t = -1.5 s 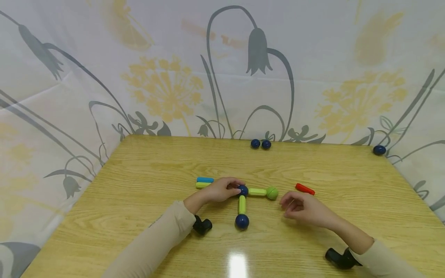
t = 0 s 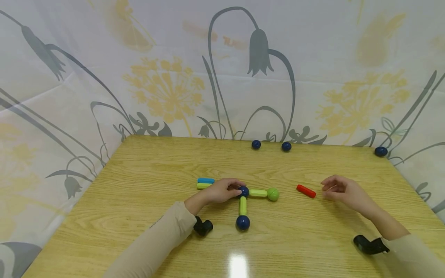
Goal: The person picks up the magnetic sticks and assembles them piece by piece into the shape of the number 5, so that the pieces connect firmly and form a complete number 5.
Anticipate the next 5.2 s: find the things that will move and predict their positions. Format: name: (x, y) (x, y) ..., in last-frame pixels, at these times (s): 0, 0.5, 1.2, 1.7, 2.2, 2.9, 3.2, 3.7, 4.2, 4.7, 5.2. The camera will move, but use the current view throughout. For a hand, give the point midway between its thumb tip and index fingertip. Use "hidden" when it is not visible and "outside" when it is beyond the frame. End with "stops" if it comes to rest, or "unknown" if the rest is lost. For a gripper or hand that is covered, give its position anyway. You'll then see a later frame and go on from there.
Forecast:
dark blue magnetic ball: (286, 146) (286, 146) (286, 146) (311, 150) (311, 157) (229, 172) stops
red magnetic stick: (306, 191) (306, 191) (306, 191) (306, 191) (306, 191) (306, 191) (303, 189) (295, 204) (272, 219) (260, 225) (260, 225)
right hand: (322, 188) (318, 172) (315, 154) (315, 151) (312, 156) (290, 167) (302, 188) (295, 204) (272, 218) (261, 223) (261, 221)

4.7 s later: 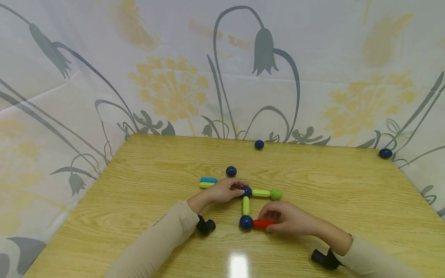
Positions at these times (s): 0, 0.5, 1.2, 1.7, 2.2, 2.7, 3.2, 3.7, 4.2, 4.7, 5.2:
dark blue magnetic ball: (231, 171) (231, 171) (231, 171) (231, 171) (240, 176) (252, 176) (282, 175) (289, 192) (284, 226) (282, 228) (280, 224)
right hand: (263, 224) (264, 221) (259, 181) (244, 171) (244, 175) (254, 176) (283, 176) (289, 195) (284, 226) (272, 231) (270, 227)

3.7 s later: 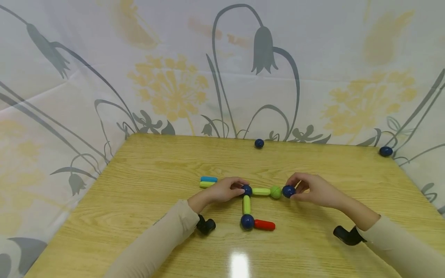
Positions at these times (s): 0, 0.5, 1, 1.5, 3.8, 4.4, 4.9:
dark blue magnetic ball: (289, 191) (284, 225) (282, 227) (280, 223) stops
dark blue magnetic ball: (386, 151) (386, 151) (386, 151) (386, 151) (386, 151) (277, 164) (263, 167)
right hand: (289, 194) (285, 225) (273, 229) (270, 226) (354, 149) (275, 167) (261, 164)

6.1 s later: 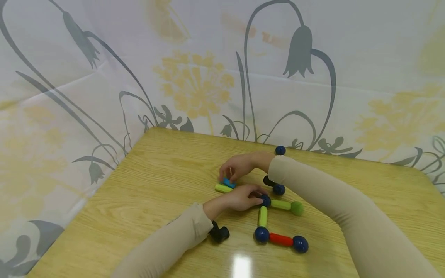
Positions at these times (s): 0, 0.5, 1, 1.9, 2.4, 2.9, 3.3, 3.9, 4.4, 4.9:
dark blue magnetic ball: (279, 189) (279, 189) (279, 189) (279, 189) (327, 190) (308, 262) (305, 268) (304, 269) (302, 264) (302, 264)
light blue magnetic stick: (229, 183) (249, 171) (296, 205) (311, 267) (317, 263) stops
magnetic stick and ball assembly: (263, 216) (263, 216) (263, 219) (263, 212) (263, 211) (264, 206) (264, 206) (266, 202) stops
left hand: (266, 196) (265, 199) (270, 223) (270, 218) (269, 214) (268, 209) (268, 208) (239, 191) (230, 190) (230, 190)
right hand: (228, 181) (249, 173) (287, 197) (302, 233) (318, 189) (302, 257) (298, 269) (299, 269) (303, 256) (301, 249)

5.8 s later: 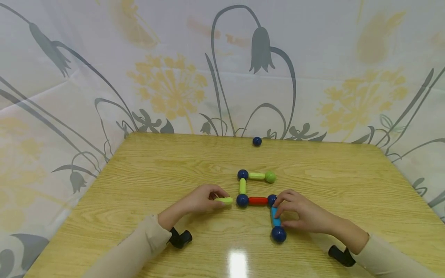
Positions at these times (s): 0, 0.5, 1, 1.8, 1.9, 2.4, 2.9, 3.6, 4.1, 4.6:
dark blue magnetic ball: (257, 141) (257, 141) (257, 141) (257, 141) (257, 141) (257, 141) (257, 141) (252, 149) (240, 150) (234, 180)
lime green magnetic stick: (223, 201) (238, 213) (255, 226) (258, 230) stops
left hand: (229, 200) (243, 214) (258, 226) (261, 214) (259, 203) (255, 164) (258, 144) (260, 146) (245, 151) (238, 178)

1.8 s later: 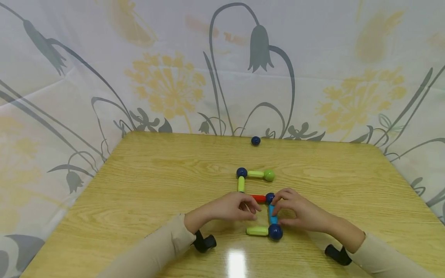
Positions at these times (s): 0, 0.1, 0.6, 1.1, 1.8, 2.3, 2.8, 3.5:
dark blue magnetic ball: (256, 141) (256, 141) (256, 141) (256, 141) (251, 148) (238, 150) (233, 179) (237, 219)
left hand: (259, 214) (258, 203) (253, 164) (256, 144) (259, 146) (243, 150) (237, 177) (240, 216)
right hand: (276, 219) (276, 219) (276, 219) (275, 218) (276, 219) (275, 219) (274, 216) (271, 230)

